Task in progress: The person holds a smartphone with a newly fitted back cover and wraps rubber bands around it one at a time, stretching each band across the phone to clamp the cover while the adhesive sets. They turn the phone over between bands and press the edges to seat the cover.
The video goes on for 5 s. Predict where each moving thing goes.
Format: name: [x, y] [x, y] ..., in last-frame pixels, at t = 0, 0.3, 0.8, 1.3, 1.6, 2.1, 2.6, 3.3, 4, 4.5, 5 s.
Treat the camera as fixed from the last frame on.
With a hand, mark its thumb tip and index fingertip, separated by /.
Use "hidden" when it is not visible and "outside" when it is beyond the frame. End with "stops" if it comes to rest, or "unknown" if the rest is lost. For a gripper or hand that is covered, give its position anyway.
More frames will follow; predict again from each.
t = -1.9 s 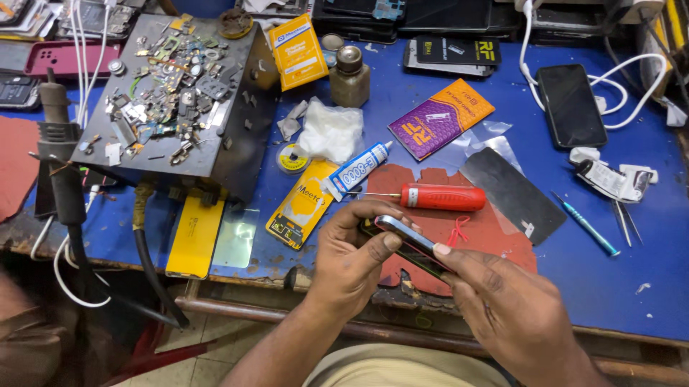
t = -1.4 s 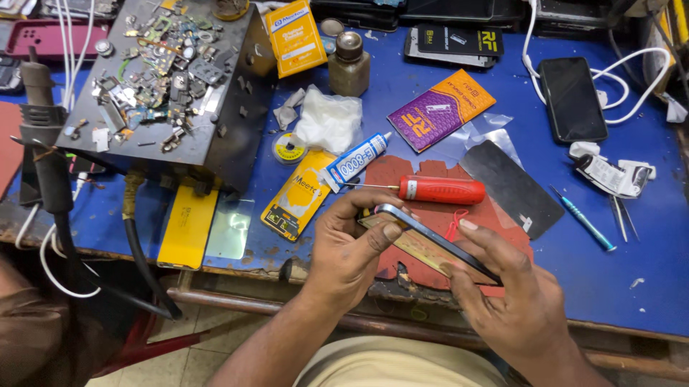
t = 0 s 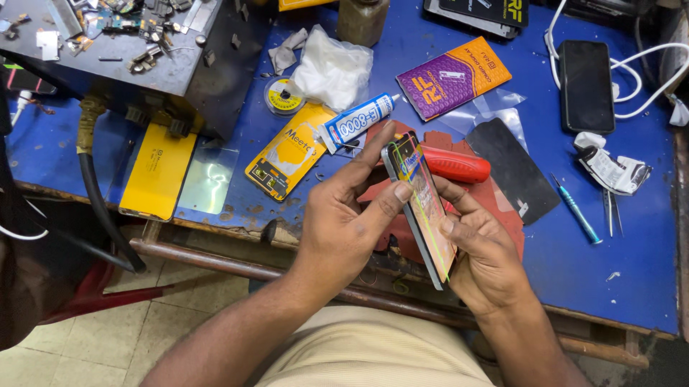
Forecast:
smartphone with printed screen film: [420, 210] [429, 201] [431, 209] [430, 205] [440, 202] [454, 224] [449, 217] [413, 188] [208, 224] [232, 223] [284, 224]
left hand: [405, 191]/[393, 128] [412, 201]/[409, 137] [403, 189]/[415, 149] [403, 195]/[412, 157] [419, 209]/[419, 180] [425, 246]/[436, 211] [391, 227]/[400, 205] [395, 229]/[380, 151] [244, 220]/[235, 187] [255, 218]/[260, 184] [308, 228]/[315, 196]
right hand: [446, 222]/[433, 184] [444, 225]/[452, 182] [445, 239]/[463, 194] [441, 238]/[458, 198] [432, 233]/[452, 191] [468, 233]/[471, 212] [513, 229]/[513, 212] [475, 220]/[480, 195] [357, 266]/[351, 256] [365, 261]/[361, 239] [433, 205]/[432, 192]

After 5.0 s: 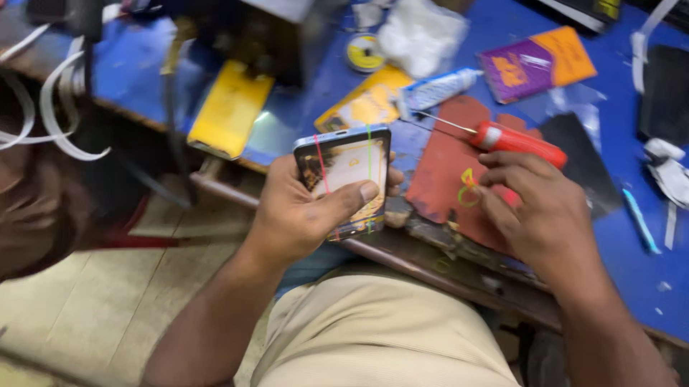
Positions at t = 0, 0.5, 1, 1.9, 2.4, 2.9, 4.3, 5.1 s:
smartphone with printed screen film: [344, 183] [449, 201] [476, 219] [461, 206] [490, 224] [491, 190] [406, 170] [494, 204]
yellow rubber band: [468, 177] [498, 183] [569, 196] [561, 238] [504, 222] [487, 193] [411, 142] [511, 200]
left hand: [369, 190]/[379, 161] [464, 215]/[484, 164] [482, 238]/[481, 222] [477, 217]/[483, 208] [470, 231]/[471, 218] [493, 210]/[509, 180] [401, 196]/[414, 183] [452, 218]/[456, 205]
right hand: [483, 193]/[485, 179] [516, 185]/[518, 174] [565, 212]/[562, 184] [669, 245]/[631, 281] [502, 256]/[503, 205] [566, 209]/[591, 205] [479, 199]/[484, 188] [487, 221]/[500, 170]

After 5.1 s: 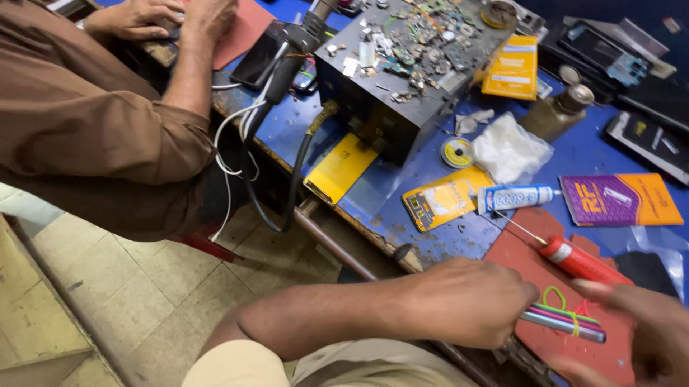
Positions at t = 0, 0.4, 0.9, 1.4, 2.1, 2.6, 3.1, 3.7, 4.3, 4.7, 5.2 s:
smartphone with printed screen film: [554, 320] [508, 264] [531, 320] [519, 287] [481, 261] [494, 320] [469, 292] [487, 319] [495, 334] [495, 333] [523, 337]
yellow rubber band: [575, 322] [523, 247] [538, 320] [535, 280] [480, 220] [451, 344] [448, 330] [451, 348] hidden hidden hidden
pink rubber band: hidden [569, 322] [624, 332] [505, 299] [485, 259] [468, 335] [462, 315] [467, 337] [462, 345] [465, 345] hidden
green rubber band: [553, 298] [553, 298] [553, 298] hidden hidden hidden [537, 300] [596, 325] [537, 324] [549, 321] [532, 335]
left hand: [506, 320]/[512, 309] [515, 288]/[518, 288] [498, 326]/[522, 301] [511, 312]/[524, 288] [450, 231]/[516, 250] [489, 319]/[526, 284] [489, 294]/[503, 292] [505, 317]/[523, 310] [509, 316]/[512, 339] [508, 319]/[529, 338] [525, 348]/[510, 349]
right hand: [544, 338]/[566, 288] [637, 343]/[642, 381] [626, 357]/[612, 286] [542, 322]/[552, 317] [537, 321]/[552, 290] [513, 320]/[517, 290] [524, 311]/[531, 309] [600, 338]/[588, 315] [530, 353]/[537, 301] [549, 336]/[547, 303] [529, 356]/[531, 330]

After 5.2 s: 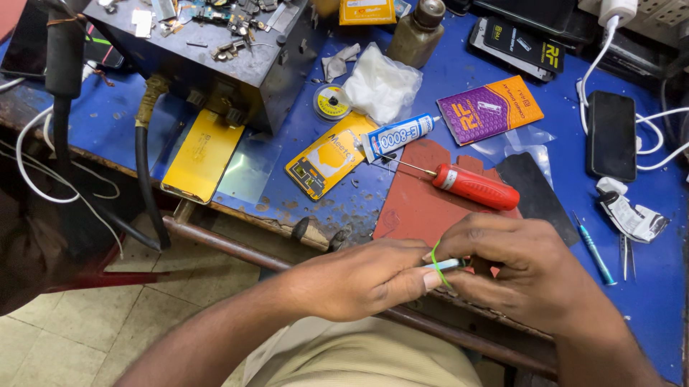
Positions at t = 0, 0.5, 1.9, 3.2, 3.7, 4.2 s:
smartphone with printed screen film: [436, 267] [426, 253] [417, 241] [376, 236] [394, 252] [393, 236]
green rubber band: [439, 267] [434, 264] [418, 245] [385, 207] [405, 232] [405, 213]
red rubber band: hidden hidden hidden [458, 245] [446, 254] hidden
left hand: [437, 279]/[430, 279] [427, 273]/[434, 258] [428, 261]/[436, 248] [386, 255]/[398, 249] [397, 278]/[419, 253] [396, 260]/[406, 241]
right hand: [445, 282]/[441, 258] [456, 281]/[460, 244] [481, 259]/[500, 250] [466, 244]/[470, 221] [464, 263]/[460, 258] [506, 232]/[502, 219]

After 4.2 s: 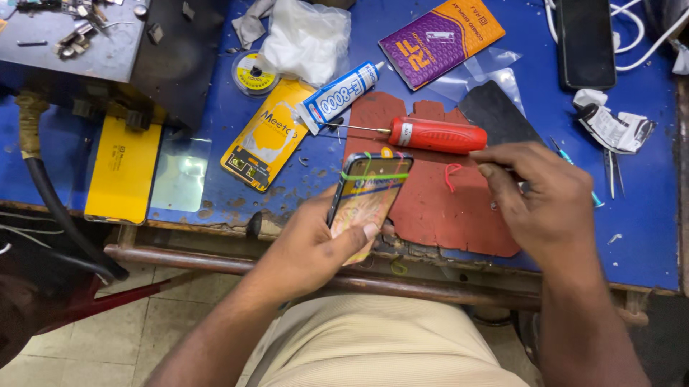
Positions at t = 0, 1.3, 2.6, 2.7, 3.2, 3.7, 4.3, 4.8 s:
smartphone with printed screen film: [366, 204] [383, 180] [375, 214] [379, 214] [378, 214] [421, 223] [423, 211] [450, 212]
green rubber band: [374, 177] [399, 167] [382, 177] [386, 179] [384, 177] [437, 216] [441, 205] [404, 218]
green rubber band: hidden hidden [424, 211] [424, 210] [424, 211] [517, 206] [453, 224] [502, 217]
left hand: [373, 229]/[381, 206] [367, 214]/[369, 193] [378, 237]/[406, 206] [380, 237]/[407, 208] [382, 237]/[401, 216] [386, 252]/[413, 226] [418, 242]/[404, 240] [442, 242]/[467, 210]
right hand: [484, 172]/[478, 159] [326, 304]/[315, 272] [439, 204]/[463, 187] [436, 209]/[459, 188] [442, 218]/[473, 201] [506, 229]/[534, 162] [483, 229]/[491, 234] [548, 204]/[537, 186]

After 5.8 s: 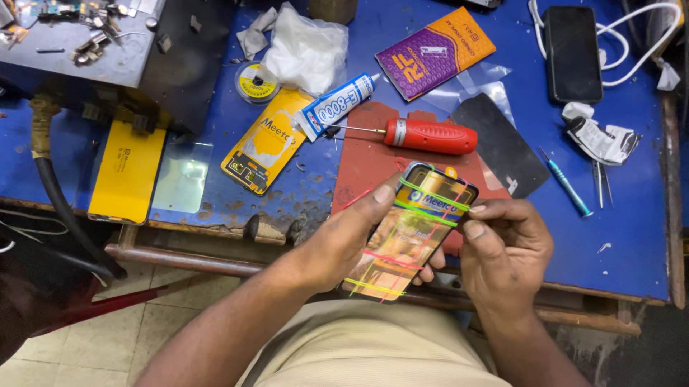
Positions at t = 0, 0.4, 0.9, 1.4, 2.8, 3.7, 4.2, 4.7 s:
smartphone with printed screen film: [409, 233] [397, 235] [399, 225] [300, 192] [341, 213] [401, 246] [433, 255] [409, 186]
yellow rubber band: [375, 288] [368, 292] [367, 281] [312, 262] [337, 273] [377, 302] hidden hidden
pink rubber band: [392, 261] [382, 265] [382, 256] [293, 240] [329, 250] [389, 289] hidden hidden
green rubber band: [434, 196] [418, 196] [427, 190] [301, 161] [347, 183] [414, 215] [455, 252] [421, 162]
green rubber band: [425, 215] [410, 215] [415, 207] [300, 187] [341, 203] [404, 231] [431, 258] [409, 179]
yellow-green rubber band: hidden hidden hidden [409, 278] [411, 280] [452, 237] [493, 247] [398, 251]
left hand: [387, 183]/[446, 213] [367, 186]/[427, 214] [382, 185]/[423, 177] [317, 232]/[337, 208] [347, 249]/[366, 226] [399, 272]/[420, 259] [388, 278]/[408, 249] [408, 220]/[403, 227]
right hand: [476, 224]/[485, 216] [456, 236]/[457, 229] [440, 208]/[465, 153] [420, 322]/[416, 288] [435, 310]/[425, 289] [458, 238]/[473, 222] [473, 295]/[492, 221] [400, 290]/[426, 289]

